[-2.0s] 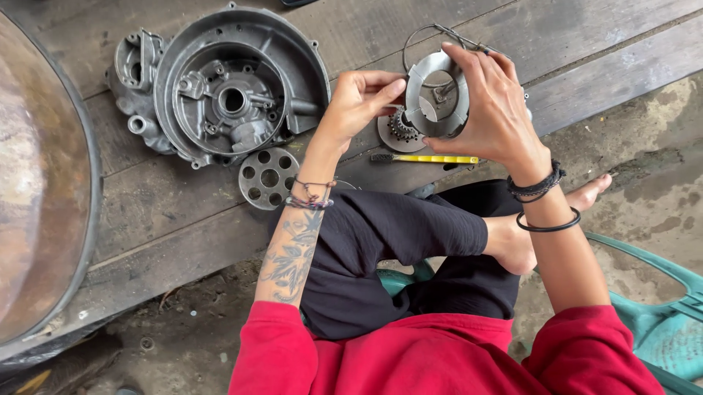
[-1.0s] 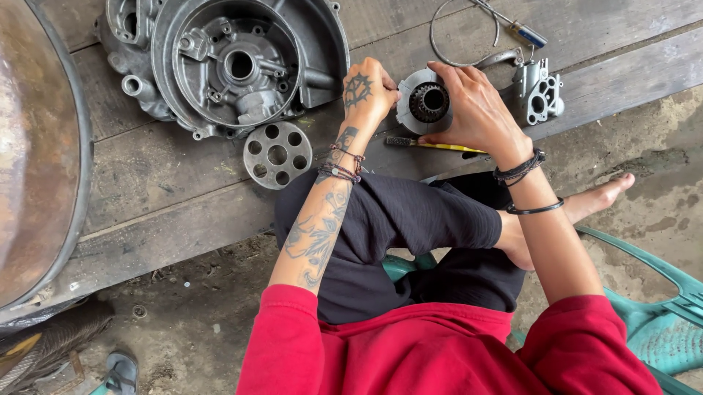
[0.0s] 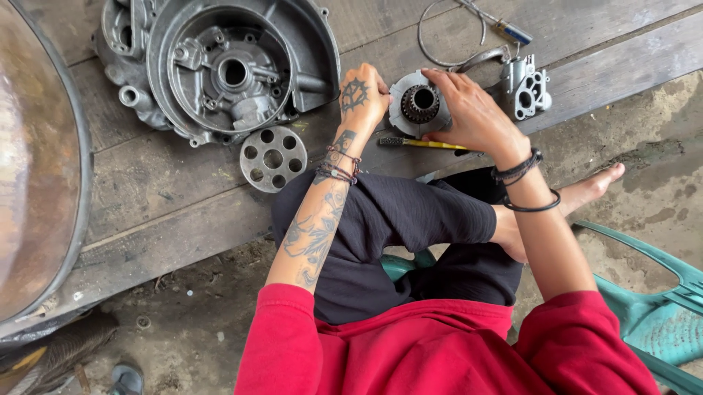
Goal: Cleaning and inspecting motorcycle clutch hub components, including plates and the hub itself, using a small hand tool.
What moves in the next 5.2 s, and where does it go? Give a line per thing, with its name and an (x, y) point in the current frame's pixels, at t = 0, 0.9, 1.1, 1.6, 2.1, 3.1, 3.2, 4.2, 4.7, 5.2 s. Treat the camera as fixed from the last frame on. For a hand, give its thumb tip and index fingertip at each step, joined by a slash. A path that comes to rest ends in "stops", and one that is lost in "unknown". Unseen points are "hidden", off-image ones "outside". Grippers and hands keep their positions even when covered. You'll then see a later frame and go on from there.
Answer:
steel clutch plate ring: (420, 104) (419, 98) (416, 98) (420, 105) (434, 111) (422, 126) (419, 125) (416, 125) (416, 127) (418, 131)
clutch hub with gear: (421, 103) (425, 105) (422, 105) (429, 113) (446, 117) (426, 123) (424, 120) (417, 121) (418, 126) (417, 128)
yellow wire brush: (426, 144) (504, 223) (516, 224) (505, 208) (469, 88) (441, 125) (442, 123) (442, 144) (452, 172) (487, 158)
left hand: (385, 99)/(385, 96) (413, 132)/(426, 51) (414, 132)/(420, 51) (420, 138)/(420, 59) (430, 126)/(432, 90) (420, 151)/(418, 112) (424, 148)/(417, 111) (427, 151)/(414, 112) (420, 151)/(413, 113) (424, 142)/(432, 104)
right hand: (430, 137)/(425, 69) (516, 243)/(518, 235) (531, 248)/(530, 239) (520, 233)/(527, 213) (473, 112)/(472, 104) (444, 156)/(443, 125) (443, 162)/(443, 129) (440, 172)/(439, 143) (454, 181)/(453, 160) (448, 162)/(458, 159)

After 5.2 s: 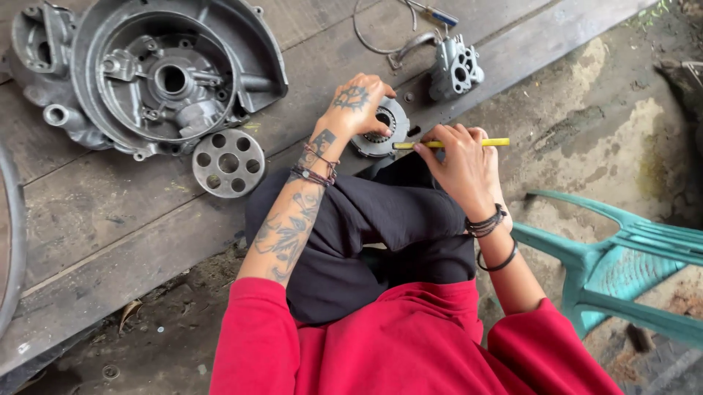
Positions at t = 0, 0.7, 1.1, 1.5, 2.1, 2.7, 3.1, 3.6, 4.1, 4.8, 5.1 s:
yellow wire brush: (448, 144) (438, 134) (435, 153) (403, 170) (390, 160) (393, 169) (391, 159) (420, 135) (406, 136) (402, 108) (417, 152)
left hand: (387, 137)/(389, 98) (389, 142)/(378, 111) (382, 110)/(377, 90) (378, 107)/(376, 96) (375, 106)/(375, 98) (375, 109)/(372, 98) (371, 106)/(372, 98) (370, 106)/(372, 99) (369, 105)/(370, 97) (372, 101)/(370, 93) (373, 98)/(370, 98)
right hand: (415, 151)/(424, 147) (406, 147)/(418, 139) (420, 153)/(416, 136) (383, 162)/(372, 150) (374, 153)/(363, 139) (370, 157)/(359, 146) (376, 153)/(364, 141) (418, 146)/(410, 130) (419, 157)/(407, 135) (416, 130)/(405, 114) (422, 164)/(414, 144)

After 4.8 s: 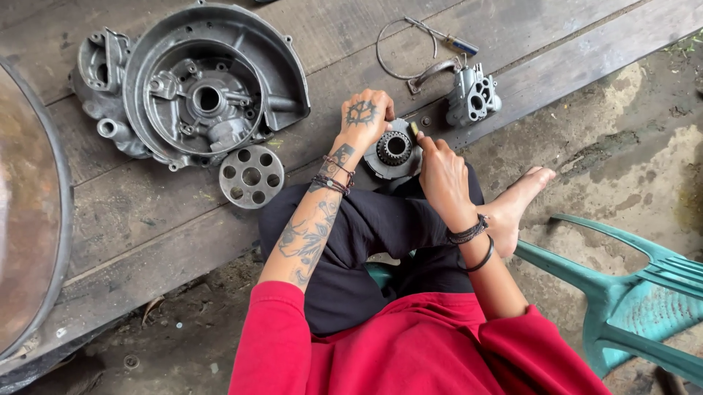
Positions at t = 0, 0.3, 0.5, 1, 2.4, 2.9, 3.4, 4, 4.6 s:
steel clutch plate ring: (393, 150) (393, 156) (395, 153) (396, 149) (384, 136) (380, 141) stops
steel clutch plate ring: hidden hidden hidden hidden hidden (316, 186) (314, 183) (316, 208) (337, 217)
clutch hub with gear: (394, 147) (394, 153) (396, 149) (397, 147) (388, 136) (380, 143) stops
yellow wire brush: (417, 137) (429, 180) (452, 169) (451, 159) (407, 151) (470, 227) (500, 268) (589, 349) (582, 346)
left hand: (389, 129)/(388, 122) (390, 126)/(387, 126) (404, 159)/(389, 122) (408, 131)/(398, 139) (381, 147)/(383, 127) (307, 176)/(304, 170) (304, 179)/(303, 176) (289, 183)/(295, 178) (311, 195)/(316, 194)
right hand: (429, 158)/(420, 143) (434, 191)/(427, 171) (445, 173)/(449, 158) (443, 159)/(446, 146) (411, 167)/(404, 155) (469, 213)/(464, 190) (503, 256)/(502, 235) (601, 335)/(620, 319) (594, 332)/(613, 317)

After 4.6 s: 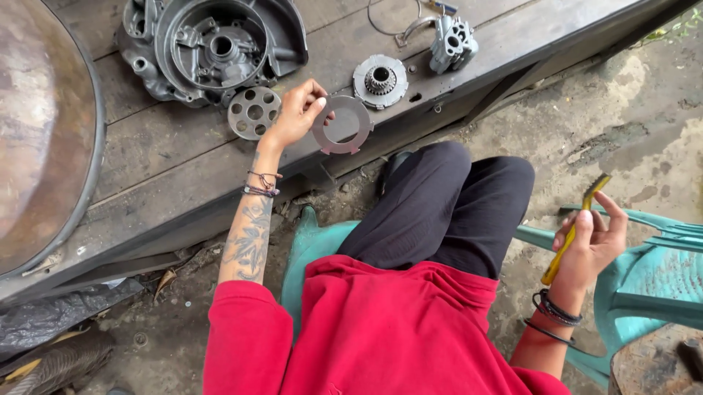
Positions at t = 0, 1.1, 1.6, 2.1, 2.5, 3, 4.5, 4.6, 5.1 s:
steel clutch plate ring: (342, 124) (351, 116) (364, 105) (380, 99) (389, 103) (378, 95) (376, 86) stops
yellow wire brush: (574, 230) (570, 197) (529, 133) (491, 110) (509, 122) (474, 121) (432, 68) (432, 63) (399, 67)
left hand: (320, 102)/(324, 100) (333, 103)/(333, 100) (337, 101)/(339, 96) (350, 97)/(354, 96) (361, 99)/(363, 97) (347, 89)/(349, 89) (351, 73)/(355, 73) (351, 72)/(354, 72) (349, 80)/(348, 71)
right hand: (585, 213)/(599, 194) (591, 187)/(602, 167) (542, 115)/(549, 89) (502, 92)/(498, 72) (522, 104)/(522, 85) (485, 102)/(484, 80) (443, 51)/(445, 32) (442, 45)/(443, 26) (407, 72)/(396, 60)

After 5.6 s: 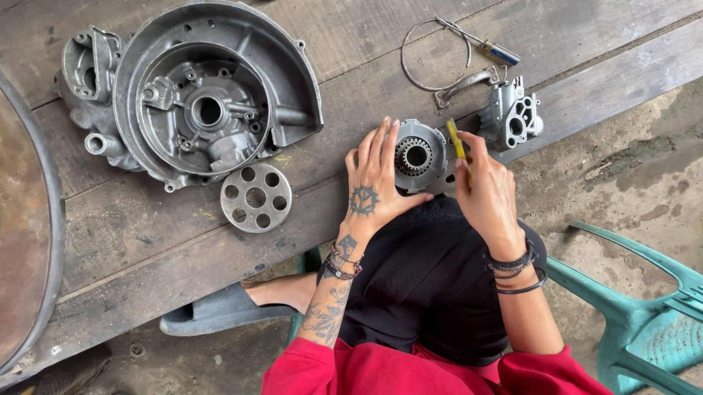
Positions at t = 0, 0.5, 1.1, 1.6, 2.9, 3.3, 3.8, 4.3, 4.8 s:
yellow wire brush: (459, 150) (456, 137) (463, 137) (464, 137) (461, 131) (446, 124) (446, 133) (454, 130) (473, 134)
left hand: (428, 196)/(398, 122) (427, 186)/(399, 114) (433, 179)/(399, 118) (440, 176)/(400, 124) (430, 185)/(406, 110) (427, 184)/(408, 112) (429, 185)/(412, 111) (408, 172)/(369, 129) (389, 180)/(355, 139)
right hand: (463, 165)/(457, 134) (452, 145)/(458, 123) (461, 141)/(457, 119) (464, 141)/(456, 118) (460, 140)/(450, 117) (448, 132)/(436, 107) (446, 135)/(432, 111) (454, 137)/(441, 114) (469, 143)/(461, 118)

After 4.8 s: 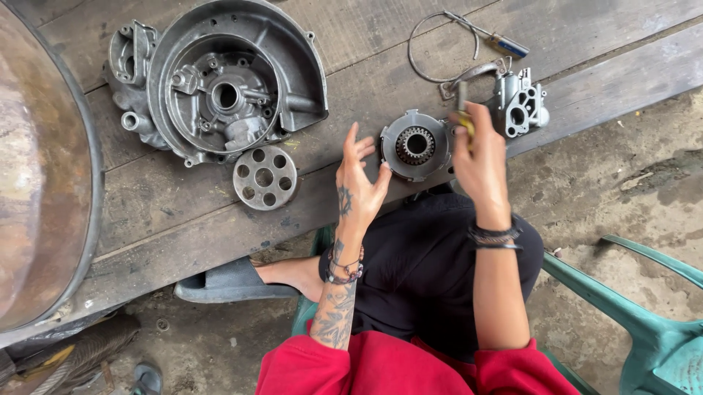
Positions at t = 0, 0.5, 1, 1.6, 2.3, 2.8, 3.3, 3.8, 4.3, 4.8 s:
steel clutch plate ring: (415, 146) (412, 146) (411, 145) (413, 142) (413, 141) (414, 140) (412, 143) (410, 148) (396, 163) (400, 161)
clutch hub with gear: (415, 145) (415, 145) (415, 145) (420, 143) (418, 141) (420, 142) (418, 147) (416, 152) (400, 169) (399, 169)
yellow wire brush: (466, 123) (469, 145) (477, 144) (471, 141) (470, 140) (451, 134) (480, 137) (456, 143) (444, 155) (444, 168)
left hand: (384, 165)/(353, 124) (385, 174)/(352, 135) (423, 190)/(379, 122) (421, 174)/(423, 101) (421, 174)/(420, 101) (420, 172)/(419, 99) (418, 172)/(413, 100) (418, 175)/(408, 108) (406, 189)/(392, 122) (411, 188)/(391, 121)
right hand: (461, 131)/(455, 106) (465, 146)/(455, 119) (470, 141)/(468, 118) (464, 135)/(465, 116) (449, 155)/(461, 122) (440, 170)/(452, 125) (469, 139)/(489, 103) (452, 148)/(459, 114) (439, 159)/(437, 128) (445, 172)/(434, 136)

